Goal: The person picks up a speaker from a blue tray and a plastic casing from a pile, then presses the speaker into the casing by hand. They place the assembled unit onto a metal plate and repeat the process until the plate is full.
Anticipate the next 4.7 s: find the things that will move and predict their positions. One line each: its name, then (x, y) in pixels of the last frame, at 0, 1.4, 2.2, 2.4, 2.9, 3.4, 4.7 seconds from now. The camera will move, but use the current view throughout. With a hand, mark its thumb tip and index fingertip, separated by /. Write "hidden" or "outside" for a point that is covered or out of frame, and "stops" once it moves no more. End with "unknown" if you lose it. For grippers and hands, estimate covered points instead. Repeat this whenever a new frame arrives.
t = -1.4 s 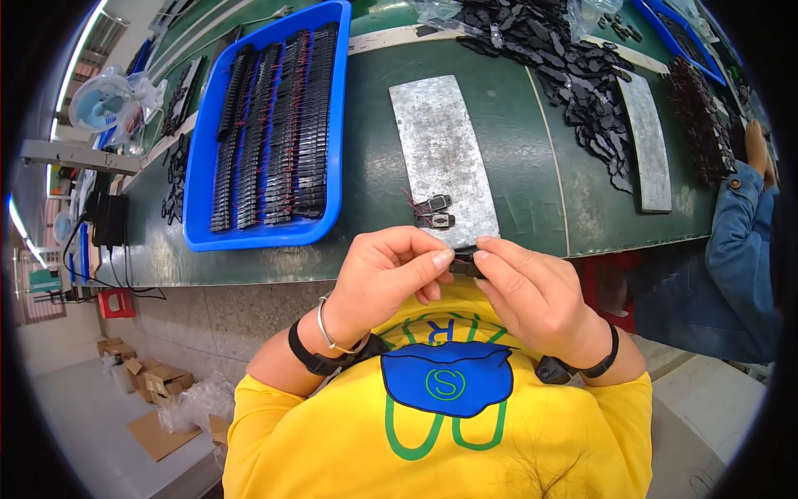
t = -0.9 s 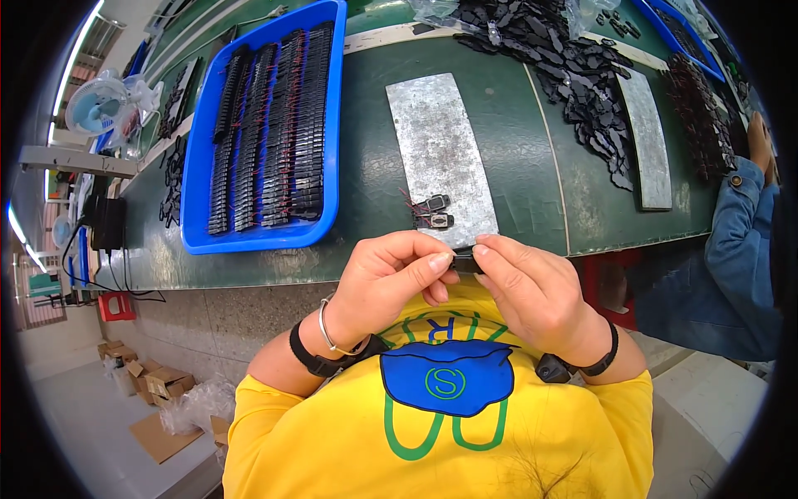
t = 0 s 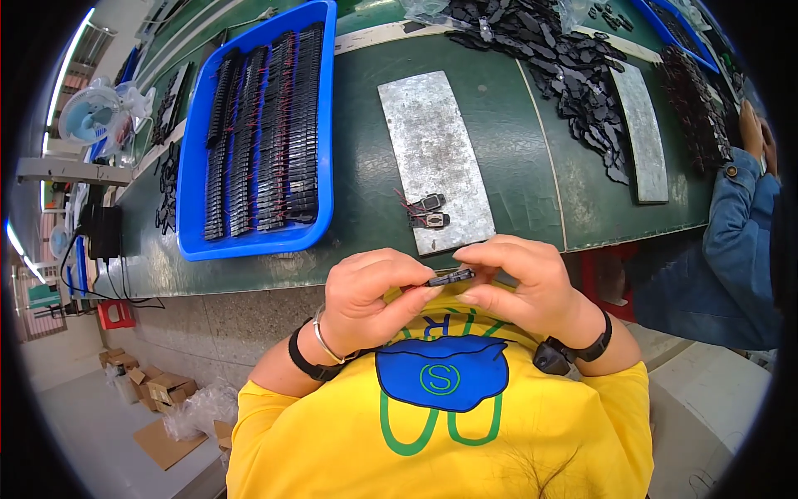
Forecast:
black speaker unit in plastic casing: (450, 277) (444, 219) (211, 147) (213, 149) (209, 149) (213, 140) (213, 140)
small black speaker with red wires: (433, 220) (433, 220) (433, 220) (433, 220) (433, 220) (432, 227) (469, 215)
left hand: (429, 289)/(429, 277) (433, 250)/(435, 217) (216, 164)/(212, 156) (211, 163)/(208, 156) (203, 163)/(202, 148) (367, 297)/(371, 266) (455, 235)/(466, 219)
right hand: (469, 295)/(466, 262) (465, 231)/(464, 211) (500, 200)/(491, 171) (507, 202)/(503, 178) (478, 222)/(473, 197) (456, 239)/(452, 217) (480, 236)/(480, 208)

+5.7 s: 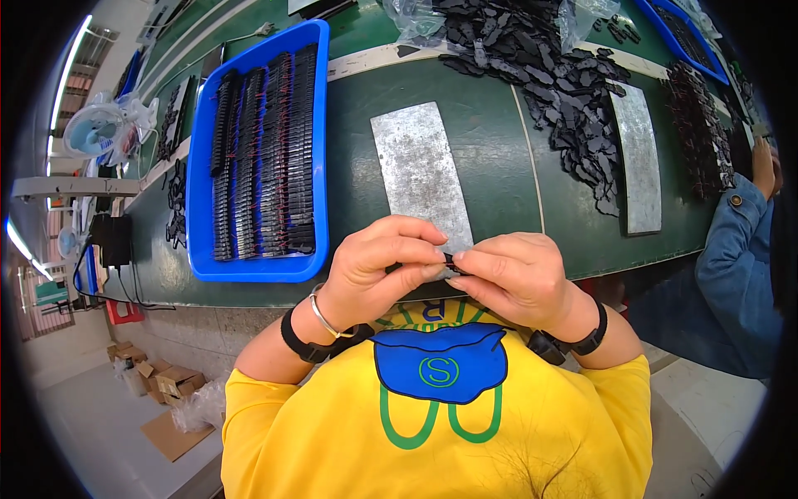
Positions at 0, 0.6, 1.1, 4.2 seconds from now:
left hand: (432, 273)/(439, 259) (445, 252)/(447, 242) (439, 253)/(444, 257) unknown
right hand: (461, 280)/(463, 260) (465, 266)/(467, 254) (466, 273)/(470, 260) (523, 229)/(518, 209)

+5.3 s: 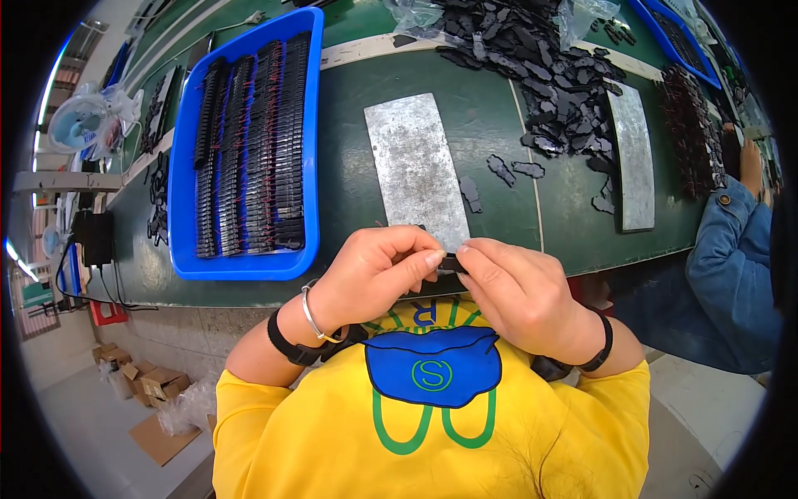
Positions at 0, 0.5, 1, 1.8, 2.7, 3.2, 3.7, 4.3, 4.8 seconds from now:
small black speaker with red wires: (449, 264) (449, 261) (445, 266) (445, 276) (446, 281) (428, 278) (332, 289) (199, 170) (191, 171)
flat black plastic casing cover: (454, 261) (453, 259) (448, 264) (446, 275) (446, 279) (429, 275) (340, 284) (203, 168) (194, 169)
left hand: (437, 258)/(442, 260) (432, 256)/(441, 258) (438, 280)/(437, 268) (425, 285)/(424, 274) (431, 289)/(429, 274) (420, 281)/(423, 261) (321, 284)/(320, 278) (197, 175)/(197, 168) (191, 177)/(187, 169)
right hand: (474, 276)/(469, 253) (475, 272)/(469, 246) (471, 274)/(464, 251) (453, 289)/(454, 262) (449, 289)/(449, 265) (447, 289)/(450, 274) (431, 311)/(426, 300) (490, 255)/(493, 249) (437, 247)/(437, 228)

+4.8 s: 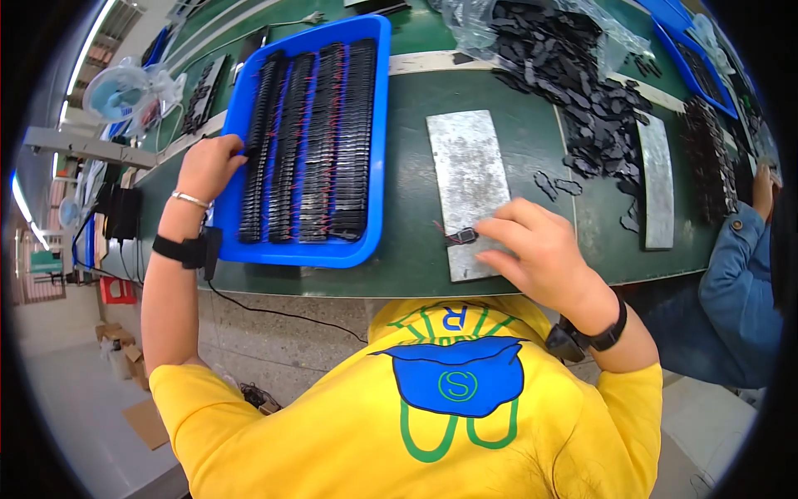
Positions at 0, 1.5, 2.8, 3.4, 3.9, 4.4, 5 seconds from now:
small black speaker with red wires: (463, 236) (491, 290) (490, 295) (487, 311) (476, 312) (480, 312) (488, 281)
flat black plastic casing cover: (522, 206) (522, 206) (522, 206) (522, 206) (526, 198) (538, 220) (527, 262)
left hand: (242, 159)/(239, 151) (475, 286)/(481, 280) (486, 282)/(487, 290) (465, 287)/(466, 298) (451, 291)/(453, 300) (455, 290)/(461, 298) (462, 267)/(466, 278)
right hand: (488, 250)/(492, 231) (497, 302)/(500, 283) (513, 316)/(506, 296) (545, 252)/(552, 226) (526, 209)/(526, 188) (547, 227)/(545, 209) (537, 274)/(541, 252)

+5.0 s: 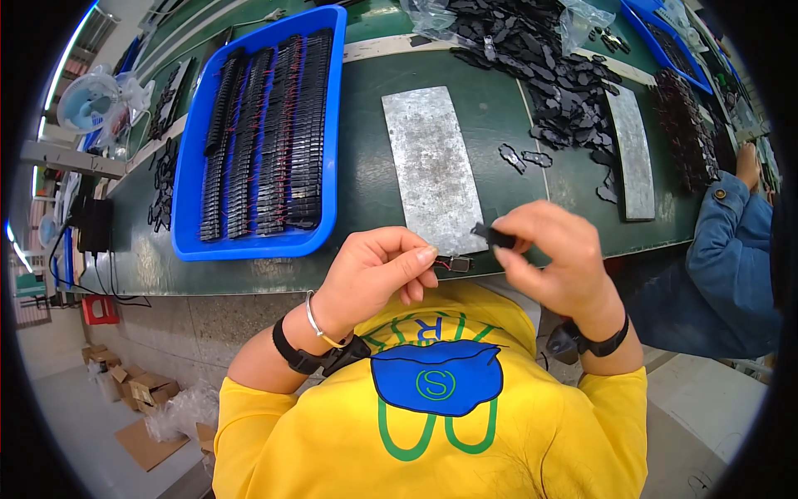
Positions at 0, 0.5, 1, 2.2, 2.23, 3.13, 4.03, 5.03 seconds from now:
small black speaker with red wires: (455, 263) (455, 271) (454, 270) (449, 287) (449, 288) (437, 278) (246, 174) (210, 153)
flat black plastic casing cover: (494, 236) (461, 272) (459, 268) (453, 288) (454, 288) (441, 279) (235, 177) (204, 154)
rectangular silver metal plate: (434, 168) (434, 168) (434, 168) (434, 168) (434, 168) (434, 168) (434, 168) (451, 162)
left hand: (425, 250)/(430, 262) (436, 259)/(443, 271) (434, 259)/(442, 270) (439, 299)/(433, 288) (438, 299)/(433, 288) (424, 291)/(420, 269) (233, 197)/(230, 189) (210, 162)/(205, 154)
right hand: (509, 251)/(510, 225) (480, 287)/(479, 271) (480, 281)/(476, 263) (463, 303)/(465, 279) (463, 302)/(466, 279) (444, 291)/(446, 269) (410, 261)/(402, 207) (476, 248)/(481, 169)

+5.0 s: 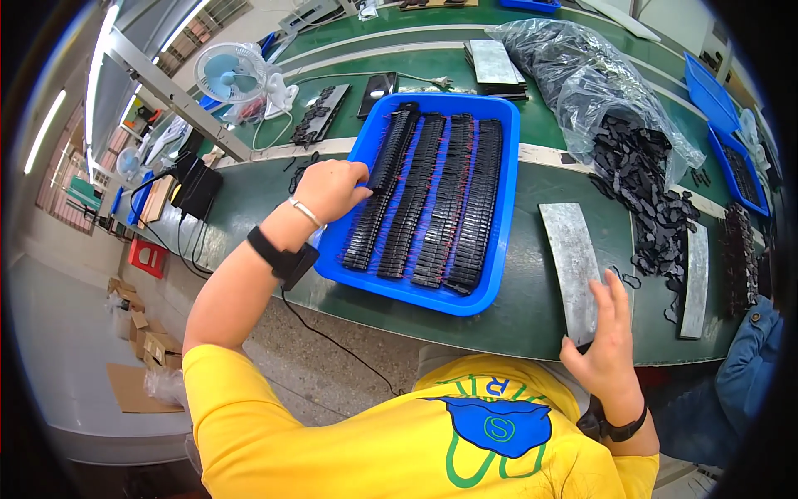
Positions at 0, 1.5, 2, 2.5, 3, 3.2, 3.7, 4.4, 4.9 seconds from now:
rectangular silver metal plate: (574, 271) (491, 25) (488, 60) stops
metal plate loaded with speakers: (319, 115) (319, 115) (319, 115) (319, 115) (319, 115) (324, 113) (327, 109) (306, 94) (424, 66)
left hand: (372, 197)/(368, 187) (455, 31)/(460, 32) (459, 63)/(458, 71) (456, 50)/(445, 56) (294, 132)/(276, 129) (316, 143)/(283, 120) (332, 139)/(297, 116) (305, 118)/(276, 107) (389, 119)/(362, 80)
right hand: (575, 341)/(599, 283) (616, 285)/(623, 270) (613, 287)/(620, 278) (622, 283)/(625, 278) (626, 278)/(627, 273) (629, 277)/(630, 274) (631, 274)/(632, 271) (628, 274)/(629, 270) (590, 293)/(591, 264)

